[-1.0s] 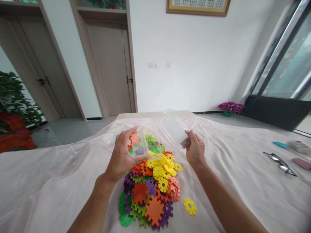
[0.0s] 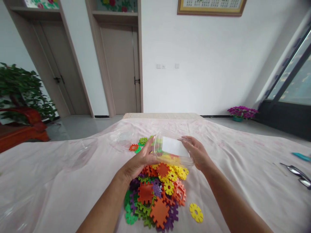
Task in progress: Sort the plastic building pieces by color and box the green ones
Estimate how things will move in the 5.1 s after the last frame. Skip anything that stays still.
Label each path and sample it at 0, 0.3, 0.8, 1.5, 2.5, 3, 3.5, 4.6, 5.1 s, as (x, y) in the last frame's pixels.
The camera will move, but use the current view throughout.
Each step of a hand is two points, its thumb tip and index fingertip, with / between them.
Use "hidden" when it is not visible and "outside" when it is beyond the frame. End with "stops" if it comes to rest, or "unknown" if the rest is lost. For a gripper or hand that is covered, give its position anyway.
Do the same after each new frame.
clear plastic box: (165, 153) (163, 154) (146, 144) (150, 148) (154, 151) (155, 151) (154, 152) (107, 161) (105, 161)
clear lid with white label: (172, 148) (167, 151) (149, 184) (135, 194) (158, 152) (163, 150) (157, 148) (107, 151) (106, 152)
left hand: (158, 159)/(157, 137) (156, 148)/(154, 138) (134, 144)/(130, 140) (138, 146)/(137, 145) (139, 144)/(143, 144) (139, 143)/(143, 144) (138, 142)/(142, 144) (86, 156)/(90, 157) unknown
right hand: (183, 140)/(182, 138) (179, 142)/(175, 142) (166, 153)/(165, 155) (143, 199)/(143, 175) (176, 146)/(177, 142) (182, 144)/(183, 141) (179, 145)/(177, 141) (183, 153)/(182, 150) (182, 154)/(180, 153)

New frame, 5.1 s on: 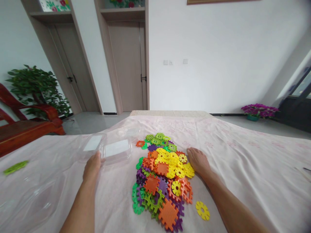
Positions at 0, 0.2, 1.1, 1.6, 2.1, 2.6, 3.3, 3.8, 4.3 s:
pile of colorful building pieces: (162, 179) (162, 179) (163, 178) (167, 183) (171, 180) (170, 179) (170, 186) (172, 187) (166, 177)
right hand: (189, 152)/(187, 152) (188, 152)/(187, 153) (179, 152)/(176, 151) (169, 155)/(168, 153) (183, 149)/(181, 145) (181, 149)/(178, 147) (175, 164)/(174, 156) (175, 149)/(172, 148) (169, 171)/(167, 151)

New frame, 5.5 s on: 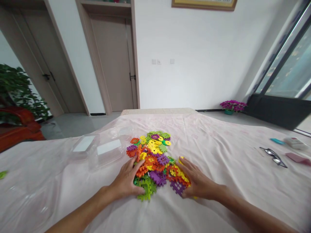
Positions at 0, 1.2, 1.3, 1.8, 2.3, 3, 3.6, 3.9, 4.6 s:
pile of colorful building pieces: (155, 162) (154, 154) (153, 156) (150, 151) (149, 155) stops
yellow flower-shaped piece: (195, 196) (195, 196) (195, 196) (195, 196) (195, 196) (175, 162) (168, 150) (167, 145) hidden
left hand: (142, 193)/(143, 161) (168, 194)/(170, 168) (175, 200)/(175, 173) (161, 157)/(161, 156) (144, 149)/(144, 145) (144, 149)/(145, 147) (144, 149)/(144, 146) (143, 148)/(144, 147) (141, 147)/(141, 144)
right hand: (185, 196)/(176, 164) (186, 195)/(176, 159) (186, 193)/(178, 161) (164, 156)/(164, 152) (171, 157)/(170, 151) (177, 165)/(175, 161) (169, 154)/(168, 150) (168, 145)/(167, 148) (165, 138)/(167, 132)

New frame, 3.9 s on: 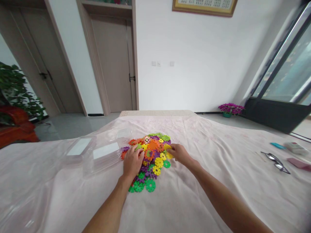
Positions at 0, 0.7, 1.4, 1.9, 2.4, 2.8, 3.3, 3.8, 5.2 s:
clear plastic box: (106, 157) (106, 157) (106, 157) (106, 157) (106, 157) (106, 157) (106, 157) (106, 157) (73, 180)
clear lid with white label: (106, 150) (106, 150) (106, 150) (106, 150) (106, 150) (106, 150) (106, 150) (106, 150) (73, 173)
pile of colorful building pieces: (150, 159) (149, 159) (151, 165) stops
large clear plastic container: (25, 211) (25, 211) (25, 211) (25, 211) outside outside outside stops
small clear lidded box with label: (78, 150) (78, 150) (78, 150) (78, 150) (78, 150) (78, 150) (81, 152) (71, 154) (68, 152)
left hand: (143, 152)/(143, 150) (140, 151)/(140, 147) (142, 150)/(143, 144) (118, 145)/(120, 136) (63, 169)/(69, 157) (41, 179)/(51, 167) (91, 145)/(93, 145) (88, 142)/(87, 142) (67, 194)/(79, 160)
right hand: (168, 149)/(168, 152) (166, 141)/(167, 135) (160, 139)/(154, 140) (170, 146)/(166, 147) (168, 148)/(165, 148) (167, 148)/(165, 149) (167, 148)/(165, 149) (166, 149)/(164, 150) (166, 150)/(163, 151)

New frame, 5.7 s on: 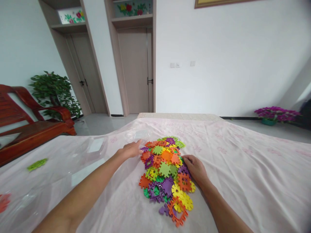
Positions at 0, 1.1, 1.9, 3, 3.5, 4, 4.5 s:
pile of colorful building pieces: (165, 173) (158, 178) (156, 175) (151, 185) (150, 185) (151, 187) (149, 190)
left hand: (142, 151)/(141, 141) (143, 149)/(145, 145) (142, 151)/(143, 145) (133, 147)/(138, 146) (137, 150)/(141, 149) (138, 151)/(141, 149) (132, 147)/(139, 147)
right hand: (185, 158)/(181, 159) (163, 158)/(161, 152) (173, 138)/(171, 138) (157, 162)/(155, 146) (169, 191)/(169, 160) (159, 181)/(160, 160) (148, 161)/(150, 149)

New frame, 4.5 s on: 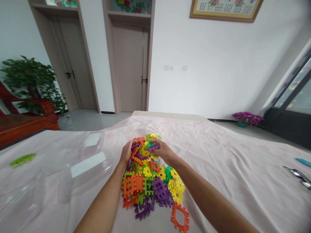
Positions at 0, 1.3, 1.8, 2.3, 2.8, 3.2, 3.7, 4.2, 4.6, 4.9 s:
pile of colorful building pieces: (151, 176) (150, 172) (151, 176) (147, 176) (145, 177) (145, 175) (149, 170) (158, 162) (159, 170) (156, 167)
left hand: (132, 141)/(138, 142) (141, 143)/(142, 140) (133, 141)/(138, 144) (146, 145)/(147, 146) (139, 143)/(141, 142) (134, 187)/(134, 155) (144, 191)/(143, 160) (165, 158)/(167, 144) (138, 139)/(134, 136) (133, 140)/(127, 139)
right hand: (150, 152)/(150, 143) (149, 139)/(149, 140) unknown

